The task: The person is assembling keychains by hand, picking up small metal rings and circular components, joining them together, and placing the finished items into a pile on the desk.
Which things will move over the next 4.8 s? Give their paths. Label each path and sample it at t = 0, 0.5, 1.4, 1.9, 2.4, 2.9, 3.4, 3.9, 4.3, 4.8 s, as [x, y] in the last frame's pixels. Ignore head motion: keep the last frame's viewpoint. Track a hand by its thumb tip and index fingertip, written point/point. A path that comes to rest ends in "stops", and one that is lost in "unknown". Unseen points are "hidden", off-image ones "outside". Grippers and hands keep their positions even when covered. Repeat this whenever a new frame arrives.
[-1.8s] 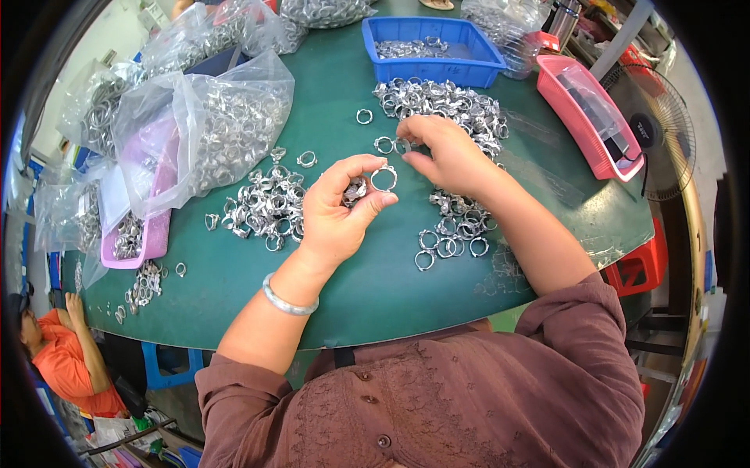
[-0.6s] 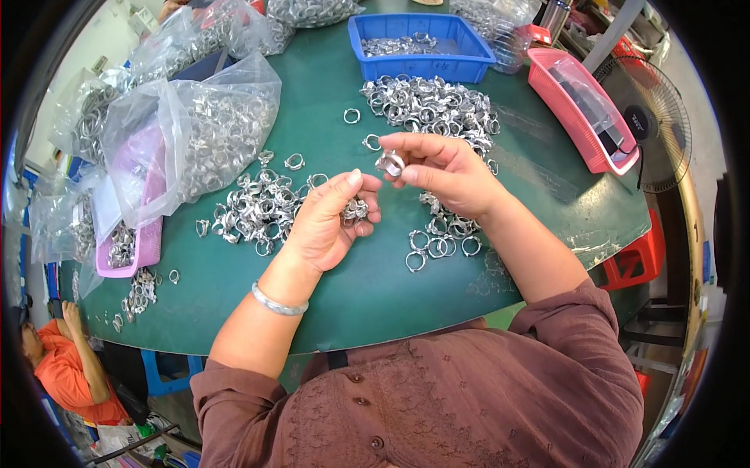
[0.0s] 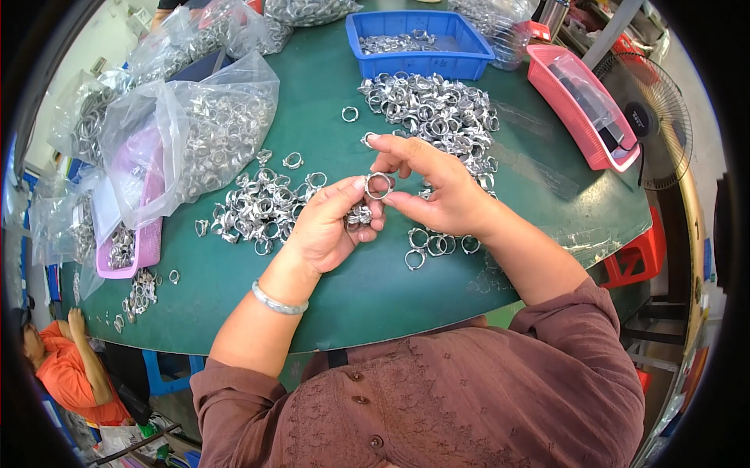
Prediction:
bunch of metal rings: [359, 215] [361, 216] [345, 206] hidden hidden hidden hidden hidden hidden hidden
silver metal ring: [377, 186] [379, 184] [342, 180] hidden hidden hidden hidden hidden hidden hidden
silver metal ring: [370, 139] [370, 139] [370, 139] [367, 141] [362, 165] [346, 165] [332, 155] [335, 174] [341, 196] [341, 196]
silver metal ring: [349, 113] [349, 113] [349, 113] [349, 113] [349, 113] [349, 113] [362, 123] [376, 135] [370, 175] [367, 180]
left hand: [360, 177]/[381, 185] [357, 172]/[381, 186] [324, 168]/[368, 156] [327, 184]/[321, 160] [361, 196]/[346, 136] [353, 182]/[342, 139] [327, 165]/[341, 131] [333, 176]/[349, 136] [382, 196]/[370, 161] [374, 182]/[368, 165]
right hand: [396, 197]/[375, 141] [393, 194]/[371, 145] [401, 164]/[391, 134] [376, 151]/[375, 133] [376, 174]/[351, 148] [379, 150]/[355, 122] [363, 122]/[349, 117] [383, 150]/[368, 125] [382, 193]/[366, 145] [381, 195]/[361, 154]

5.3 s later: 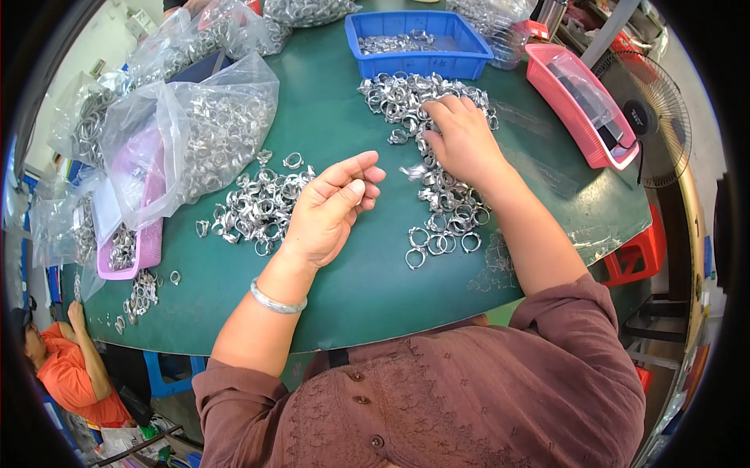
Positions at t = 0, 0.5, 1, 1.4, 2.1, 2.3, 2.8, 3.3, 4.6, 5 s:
bunch of metal rings: hidden [383, 207] [365, 203] [365, 218] [358, 206] [358, 203] [343, 190] [346, 194] [334, 207] [337, 206]
silver metal ring: hidden hidden hidden [378, 180] [371, 181] [370, 183] [368, 179] [345, 185] hidden hidden
silver metal ring: [398, 137] [398, 137] [398, 137] hidden hidden hidden hidden [396, 138] [346, 162] [346, 168]
left hand: [362, 184]/[373, 157] [392, 219]/[391, 183] [367, 190]/[380, 179] [372, 188]/[384, 179] [361, 180]/[374, 158] [356, 172]/[372, 156] [375, 197]/[365, 158] [323, 170]/[344, 157] [326, 161]/[357, 160] [325, 157]/[357, 153]
right hand: [427, 135]/[423, 107] [434, 129]/[428, 113] [436, 115]/[427, 99] [391, 176]/[375, 158] [386, 191]/[385, 179] [388, 188]/[385, 179] [408, 153]/[404, 139] [410, 144]/[407, 132] [428, 203]/[417, 186] [419, 196]/[412, 187]

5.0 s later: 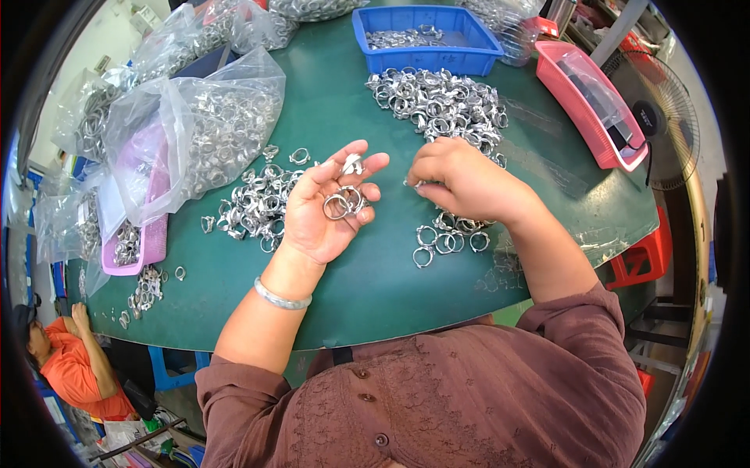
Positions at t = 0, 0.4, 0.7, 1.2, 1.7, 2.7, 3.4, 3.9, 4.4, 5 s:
bunch of metal rings: [343, 204] [366, 216] [364, 215] [359, 216] [355, 209] [367, 201] [358, 194] [350, 197] [365, 209] [370, 218]
silver metal ring: [414, 183] [396, 182] [385, 183] [377, 180] [365, 185] hidden hidden hidden hidden hidden
silver metal ring: hidden hidden hidden hidden [426, 205] [386, 179] [384, 180] [336, 176] hidden hidden
silver metal ring: hidden hidden hidden hidden hidden hidden hidden hidden [416, 165] [393, 181]
left hand: [331, 153]/[365, 149] [379, 183]/[384, 181] [372, 176]/[387, 186] [355, 165]/[382, 193] [339, 171]/[384, 162] [386, 189]/[395, 180] [391, 198]/[384, 167] [330, 161]/[356, 151] [360, 169]/[379, 183] [375, 176]/[391, 193]
right hand: [426, 194]/[420, 184] [407, 196]/[392, 156] [403, 201]/[384, 164] [405, 197]/[386, 164] [437, 194]/[428, 185] [409, 179]/[401, 168] [438, 136]/[428, 129] [439, 173]/[438, 165] [421, 152]/[417, 158] [409, 174]/[394, 171]

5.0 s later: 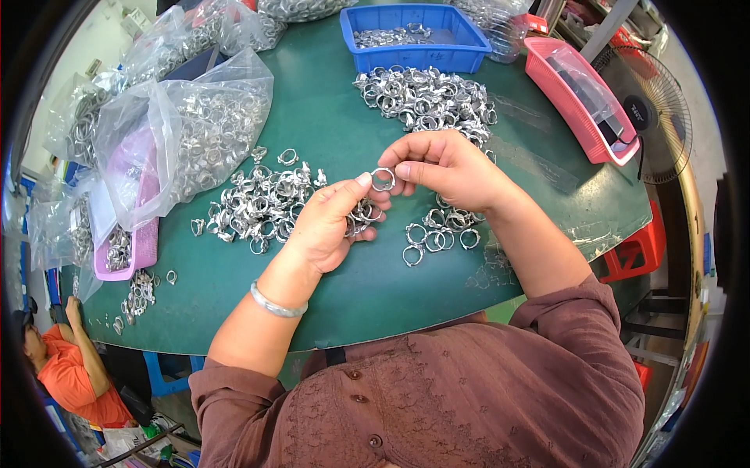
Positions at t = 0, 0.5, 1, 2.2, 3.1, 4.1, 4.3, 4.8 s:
bunch of metal rings: [360, 216] [359, 215] [359, 210] [309, 173] hidden hidden hidden hidden
silver metal ring: [415, 234] [415, 234] [415, 234] [398, 231] [380, 195] [342, 160] [344, 161] [354, 207]
silver metal ring: hidden hidden hidden hidden [394, 182] [395, 159] [394, 156] [388, 167]
left hand: [364, 174]/[380, 192] [360, 174]/[376, 192] [360, 174]/[377, 185] [306, 172]/[297, 149] [374, 214]/[368, 189] [322, 158]/[359, 160] [323, 159]/[359, 160] [356, 173]/[373, 171]
right hand: [398, 171]/[383, 169] [399, 188]/[380, 171] [401, 185]/[376, 168] [410, 239]/[402, 211] [394, 206]/[382, 184] [399, 177]/[387, 152] [399, 173]/[386, 142] [400, 181]/[379, 148]

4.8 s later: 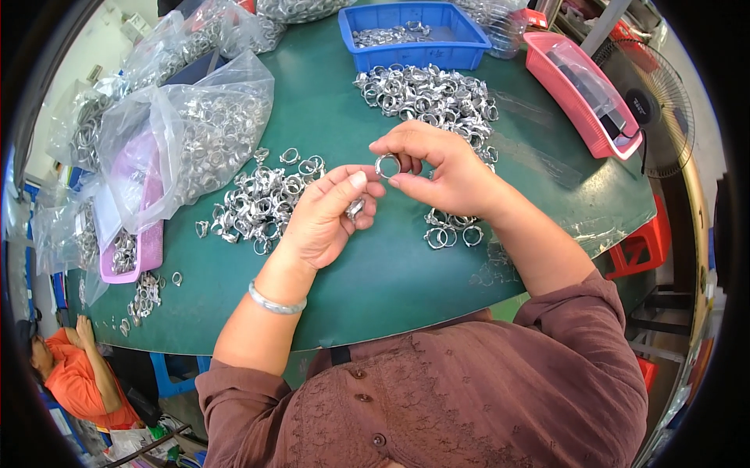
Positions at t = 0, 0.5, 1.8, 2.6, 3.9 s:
silver metal ring: [388, 166] [381, 180] hidden hidden hidden
bunch of metal rings: hidden hidden [351, 206] [363, 218] [357, 216]
left hand: [356, 173]/[373, 171] [374, 183]/[379, 188] [350, 180]/[366, 178] [373, 182]/[386, 191] [364, 180]/[381, 182]
right hand: [400, 180]/[379, 148] [392, 186]/[357, 152] [452, 164]/[445, 158] [398, 172]/[394, 175] [396, 181]/[382, 171]

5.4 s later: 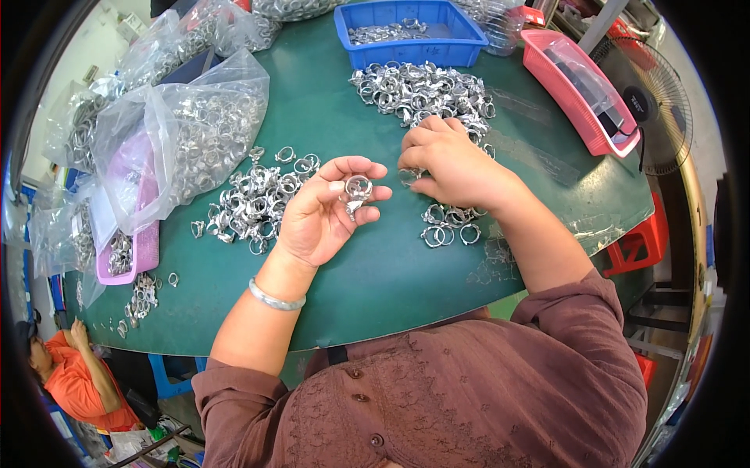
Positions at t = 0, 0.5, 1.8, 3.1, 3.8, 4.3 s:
bunch of metal rings: [353, 206] [362, 220] [371, 229] [349, 200] hidden hidden
silver metal ring: [410, 175] [387, 180] [386, 184] [369, 178] hidden hidden
left hand: [345, 175]/[367, 157] [373, 182]/[378, 189] [383, 195]/[392, 189] [379, 195]/[365, 163] [294, 179]/[286, 160] [314, 181]/[312, 158]
right hand: [419, 185]/[408, 168] [395, 195]/[381, 169] [389, 178]/[379, 170] [389, 182]/[372, 161] [411, 100]/[404, 84] [361, 104]/[356, 88]

